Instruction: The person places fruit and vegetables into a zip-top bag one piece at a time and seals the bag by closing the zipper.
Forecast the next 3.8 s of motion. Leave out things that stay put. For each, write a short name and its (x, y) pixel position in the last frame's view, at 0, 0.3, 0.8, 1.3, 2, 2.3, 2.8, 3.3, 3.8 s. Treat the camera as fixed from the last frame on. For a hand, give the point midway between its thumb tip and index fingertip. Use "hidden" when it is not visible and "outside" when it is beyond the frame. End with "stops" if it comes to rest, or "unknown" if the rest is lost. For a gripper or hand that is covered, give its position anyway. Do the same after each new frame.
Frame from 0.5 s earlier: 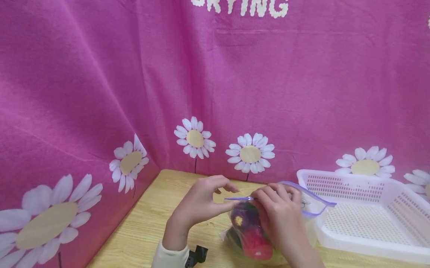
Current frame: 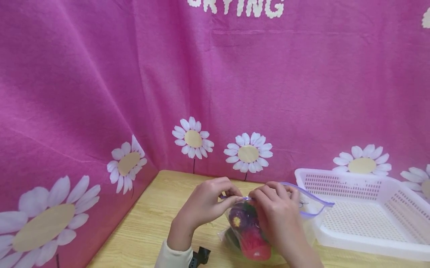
left hand: (243, 197) (241, 196) (237, 194) (234, 194) (232, 190) (231, 189) (228, 188) stops
right hand: (253, 196) (255, 195) (260, 195) (264, 195) (278, 197) (286, 198) (301, 198) (309, 197) (313, 196)

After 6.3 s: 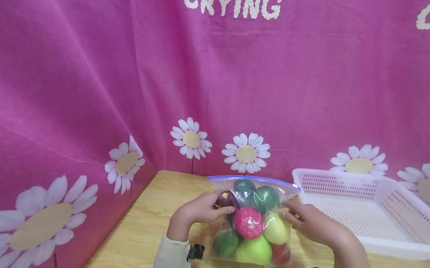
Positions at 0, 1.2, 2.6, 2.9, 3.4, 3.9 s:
clear zip-top bag of fruit and vegetables: (253, 220) (250, 207) (251, 202) stops
left hand: (236, 200) (231, 185) (226, 183) (232, 180) (252, 194) unknown
right hand: (277, 211) (270, 200) (273, 205) (272, 202) (263, 193) (259, 194)

